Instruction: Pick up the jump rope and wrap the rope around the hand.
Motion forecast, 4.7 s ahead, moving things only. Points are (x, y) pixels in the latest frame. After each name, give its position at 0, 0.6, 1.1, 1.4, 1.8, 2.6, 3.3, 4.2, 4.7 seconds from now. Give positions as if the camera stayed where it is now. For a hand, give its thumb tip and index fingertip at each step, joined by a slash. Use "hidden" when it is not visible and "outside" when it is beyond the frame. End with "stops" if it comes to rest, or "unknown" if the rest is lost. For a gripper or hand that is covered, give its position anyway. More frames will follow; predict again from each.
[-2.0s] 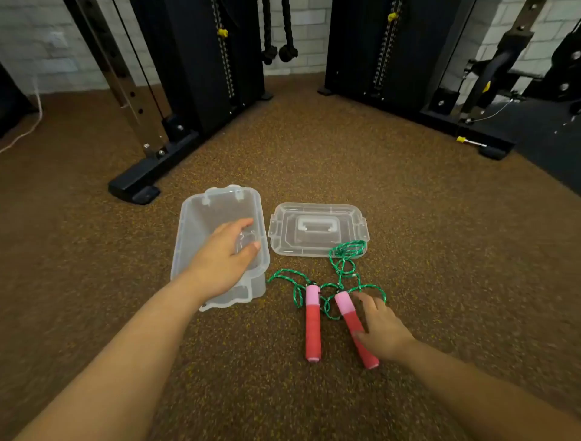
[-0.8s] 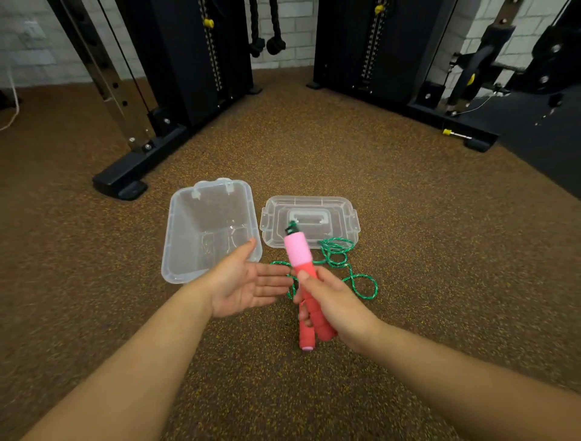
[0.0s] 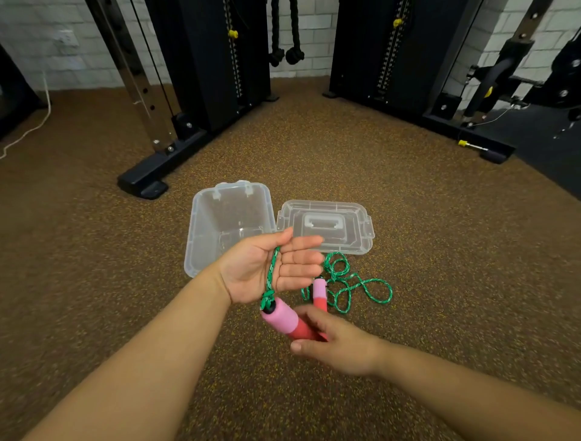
green jump rope with red-pink handles: (304, 305) (268, 310) (269, 292) (269, 294) (275, 294) (271, 274) (270, 282) (270, 284) (262, 281)
left hand: (294, 231)/(320, 244) (289, 233)/(315, 249) (279, 226)/(309, 240) (293, 235)/(313, 270) (290, 219)/(328, 296) (251, 197)/(297, 214) (265, 209)/(319, 273) (293, 233)/(314, 253) (280, 217)/(301, 237)
right hand: (290, 349)/(285, 325) (303, 281)/(298, 289) (271, 319)/(284, 322) (284, 275)/(281, 278) (303, 234)/(302, 240) (273, 317)/(285, 322) (291, 238)/(288, 247) (320, 242)/(317, 258) (312, 259)/(305, 260)

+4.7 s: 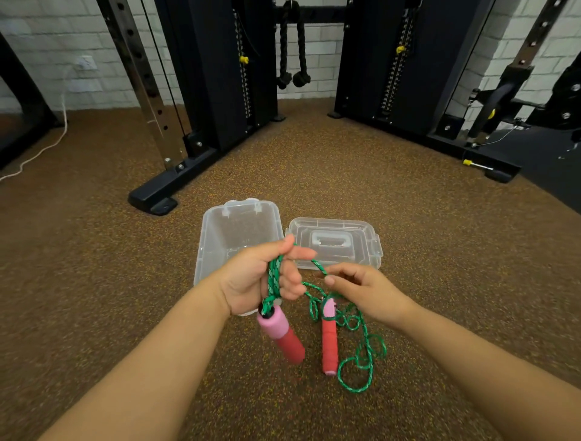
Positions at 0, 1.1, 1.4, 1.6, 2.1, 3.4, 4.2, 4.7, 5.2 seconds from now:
green jump rope with red-pink handles: (274, 302) (284, 313) (279, 319) (276, 311) (281, 304) (286, 308) (280, 276) (279, 281) (285, 302)
left hand: (294, 237)/(316, 258) (289, 232)/(293, 254) (299, 238)/(303, 260) (284, 229)/(292, 248) (306, 238)/(318, 263) (318, 248)/(344, 307) (278, 220)/(302, 222) (281, 215)/(324, 270) (315, 261)/(338, 284)
right hand: (324, 280)/(317, 280) (306, 306)/(306, 274) (287, 308)/(292, 290) (299, 305)/(296, 302) (303, 270)/(293, 269) (307, 248)/(312, 255) (307, 306)/(309, 320) (302, 252)/(298, 259) (310, 252)/(310, 270)

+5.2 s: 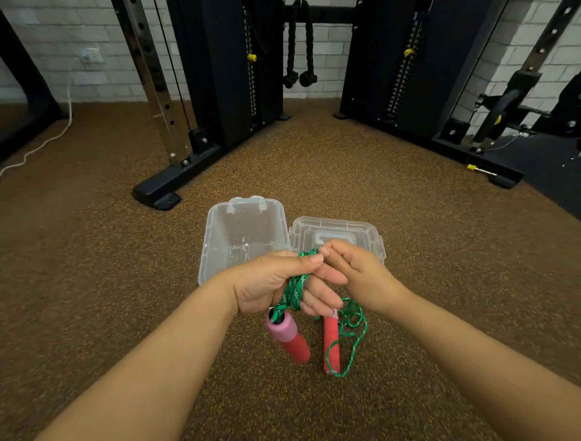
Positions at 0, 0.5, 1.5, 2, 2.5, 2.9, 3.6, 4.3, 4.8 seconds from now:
green jump rope with red-pink handles: (293, 300) (289, 272) (296, 297) (289, 271) (289, 270) (300, 292) (288, 270) (293, 277) (289, 287)
left hand: (325, 260)/(347, 283) (292, 215)/(318, 220) (327, 251)/(346, 287) (292, 210)/(318, 216) (267, 203)/(320, 241) (306, 219)/(350, 293) (304, 222)/(319, 218) (281, 205)/(334, 278) (317, 236)/(342, 261)
right hand: (318, 251)/(318, 269) (303, 296)/(305, 304) (319, 252)/(321, 274) (304, 291)/(307, 306) (303, 277)/(299, 283) (331, 228)/(328, 239) (299, 290)/(299, 305) (317, 255)/(316, 264) (321, 259)/(309, 272)

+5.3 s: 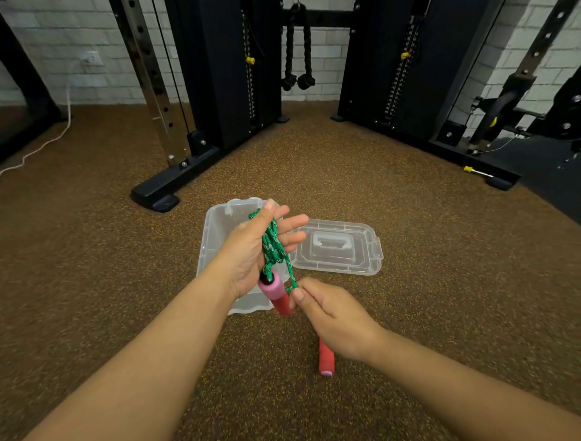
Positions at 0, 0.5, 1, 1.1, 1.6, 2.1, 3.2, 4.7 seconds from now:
green jump rope with red-pink handles: (276, 256) (286, 290) (266, 299) (266, 298) (279, 257) (277, 282) (285, 267) (271, 250)
left hand: (272, 200)/(293, 207) (297, 223)/(298, 258) (321, 242)/(313, 284) (317, 236)/(305, 271) (252, 188)/(301, 213) (275, 204)/(317, 282) (265, 194)/(310, 235) (253, 186)/(287, 201)
right hand: (294, 290)/(290, 307) (293, 268)/(289, 286) (320, 240)/(317, 259) (322, 243)/(316, 263) (302, 285)/(300, 305) (310, 228)/(304, 253) (281, 298)/(285, 315) (293, 289)/(291, 311)

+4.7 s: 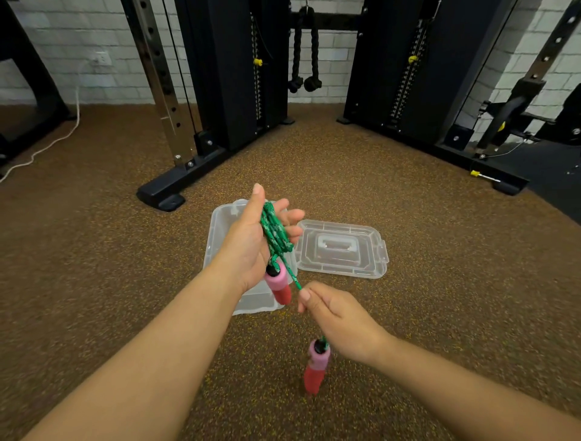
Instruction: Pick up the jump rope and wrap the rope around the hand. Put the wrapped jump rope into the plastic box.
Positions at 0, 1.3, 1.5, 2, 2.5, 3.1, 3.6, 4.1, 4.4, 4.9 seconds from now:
green jump rope with red-pink handles: (279, 250) (301, 281) (300, 281) (302, 286) (313, 287) (301, 258) (258, 252) (242, 252) (254, 262) (267, 265)
clear plastic box: (247, 253) (247, 253) (247, 253) (247, 253) (247, 253) (247, 253) (247, 253) (243, 261) (253, 295) (260, 303)
left hand: (262, 185)/(295, 202) (295, 203)/(303, 281) (290, 203)/(298, 279) (330, 261)/(318, 279) (315, 263)/(324, 253) (296, 226)/(306, 224) (254, 225)/(264, 217) (239, 224)/(249, 213) (255, 230)/(263, 224) (266, 232)/(279, 223)
right hand: (300, 290)/(298, 313) (321, 240)/(289, 244) (299, 265)/(288, 241) (319, 255)/(298, 235) (328, 253)/(311, 228) (320, 222)/(308, 205) (295, 256)/(306, 251) (288, 286)/(282, 287) (297, 311)/(289, 314) (305, 268)/(295, 254)

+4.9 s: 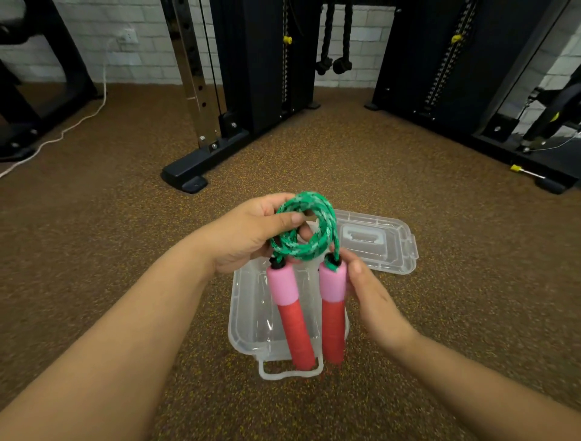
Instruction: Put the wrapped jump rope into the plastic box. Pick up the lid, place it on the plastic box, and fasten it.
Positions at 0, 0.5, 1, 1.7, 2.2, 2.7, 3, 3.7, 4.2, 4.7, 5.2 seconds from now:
green jump rope with red-pink handles: (307, 255) (288, 253) (285, 276) (290, 284) (301, 287) stops
clear plastic lid with handle: (366, 241) (366, 241) (366, 241) (366, 241) (366, 241) (366, 241) (366, 241) (384, 270) (409, 342) (430, 293) (389, 236)
left hand: (304, 218)/(318, 210) (288, 213)/(295, 210) (283, 255)/(283, 256) (291, 271)/(277, 271) (289, 243)/(286, 236) (394, 261)/(389, 242) (385, 295)/(372, 270) (391, 317)/(385, 284) (386, 385)/(407, 343) (424, 300)/(428, 293) (358, 223)/(357, 213)
right hand: (344, 260)/(330, 244) (273, 302)/(286, 282) (287, 307)/(304, 293) (286, 303)/(291, 276) (331, 244)/(317, 238) (405, 294)/(397, 276) (406, 291)/(395, 266) (418, 317)/(402, 302) (443, 410)/(427, 392) (490, 302)/(477, 266) (452, 254)/(447, 243)

